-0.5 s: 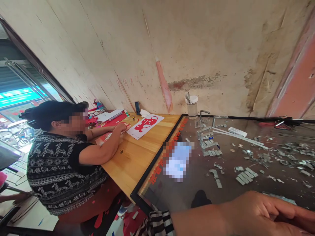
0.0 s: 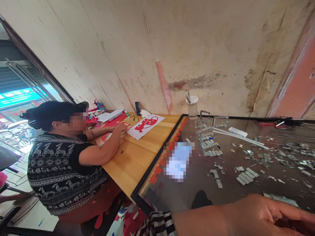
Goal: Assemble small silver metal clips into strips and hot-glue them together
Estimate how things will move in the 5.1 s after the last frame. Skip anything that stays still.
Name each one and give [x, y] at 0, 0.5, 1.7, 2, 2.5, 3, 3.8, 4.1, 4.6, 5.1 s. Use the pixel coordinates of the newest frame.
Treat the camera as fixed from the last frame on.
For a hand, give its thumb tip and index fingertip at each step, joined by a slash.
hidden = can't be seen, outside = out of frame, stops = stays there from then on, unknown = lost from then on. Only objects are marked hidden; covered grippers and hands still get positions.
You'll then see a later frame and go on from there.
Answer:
small silver metal clip: hidden hidden outside [314, 206] hidden hidden outside [307, 222] outside outside

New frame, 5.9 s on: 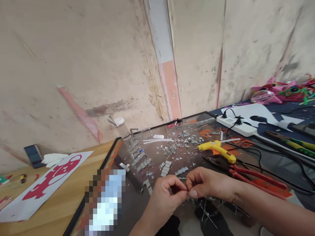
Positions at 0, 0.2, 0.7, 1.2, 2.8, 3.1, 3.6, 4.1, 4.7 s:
small silver metal clip: [188, 193] [188, 192] [185, 180] [185, 178] hidden hidden hidden hidden hidden
left hand: [190, 193]/[187, 195] [193, 195]/[184, 196] [189, 184]/[181, 190] [187, 180]/[186, 185] [180, 181]/[177, 194] [175, 176]/[177, 183] [183, 180]/[185, 175] [170, 180]/[176, 165] [171, 186]/[178, 190]
right hand: [191, 198]/[192, 196] [193, 198]/[191, 196] [188, 183]/[189, 182] [186, 176]/[188, 179] [191, 181]/[184, 178] [187, 199]/[178, 187] [188, 185]/[181, 178] unknown

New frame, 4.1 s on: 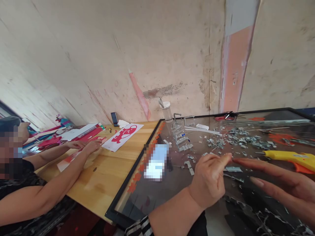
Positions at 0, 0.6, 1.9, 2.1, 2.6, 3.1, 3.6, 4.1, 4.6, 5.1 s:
small silver metal clip: hidden hidden [242, 185] [246, 188] [251, 196] [251, 197] [250, 197] hidden hidden hidden
left hand: [223, 168]/[234, 157] [222, 174]/[230, 182] [239, 185]/[236, 188] [251, 193]/[239, 193] [258, 202]/[242, 199] [253, 200]/[240, 197] [260, 204]/[241, 199] [252, 194]/[241, 197] [247, 190]/[262, 227] [250, 196]/[267, 235]

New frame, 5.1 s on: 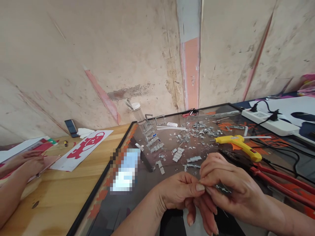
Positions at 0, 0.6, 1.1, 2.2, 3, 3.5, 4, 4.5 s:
small silver metal clip: hidden [205, 182] hidden [192, 164] [196, 165] [199, 164] [198, 165] [196, 161]
left hand: [200, 184]/[214, 215] [202, 179]/[211, 201] [197, 174]/[205, 182] [187, 158]/[190, 165] [198, 167]/[194, 158] [197, 164]/[192, 156] [196, 166]/[192, 153] [197, 165]/[195, 159]
right hand: [207, 184]/[205, 190] [202, 180]/[207, 187] [204, 164]/[200, 170] [200, 169]/[195, 167] [204, 166]/[197, 167] [206, 165]/[202, 168] [201, 163]/[200, 166] [205, 160]/[198, 163]

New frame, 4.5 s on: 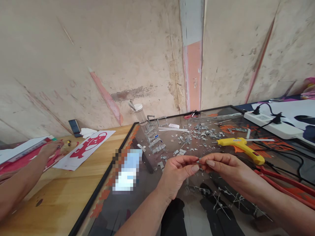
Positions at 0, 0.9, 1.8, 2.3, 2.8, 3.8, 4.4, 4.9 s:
small silver metal clip: [199, 162] [178, 151] [181, 153] [183, 152] [187, 158] hidden [192, 166] [196, 169]
left hand: [200, 166]/[198, 160] [178, 148]/[176, 165] [184, 153]/[185, 165] [181, 154]/[182, 150] [188, 160]/[188, 161] [186, 172]/[187, 176] [194, 174]/[192, 168] [199, 172]/[194, 172]
right hand: [208, 161]/[201, 164] [209, 166]/[196, 156] [209, 155]/[203, 154] [204, 181]/[205, 182] [211, 155]/[206, 155] [242, 148]/[242, 145] [223, 150]/[220, 148] [203, 170]/[202, 171]

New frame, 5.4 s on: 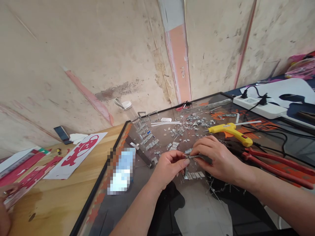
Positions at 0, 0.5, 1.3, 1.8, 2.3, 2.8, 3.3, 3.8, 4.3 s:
U-shaped frame of glued silver clip strips: [193, 168] [194, 165] [193, 171] [195, 166] [195, 168] [194, 164] [195, 165] [192, 176] [191, 175]
left hand: [192, 160]/[188, 160] [190, 161]/[190, 160] [193, 162]/[189, 162] [191, 162]/[188, 159] [192, 162]/[190, 163] [192, 160]/[189, 164] [193, 165]/[190, 162] [185, 168]/[189, 162] [185, 166]/[186, 162]
right hand: [197, 156]/[194, 158] [194, 159]/[195, 157] [195, 155]/[195, 157] [196, 153]/[195, 152] [194, 158]/[191, 157] [193, 152]/[190, 147] [194, 148]/[191, 148] [197, 158]/[190, 160] [198, 158]/[191, 161]

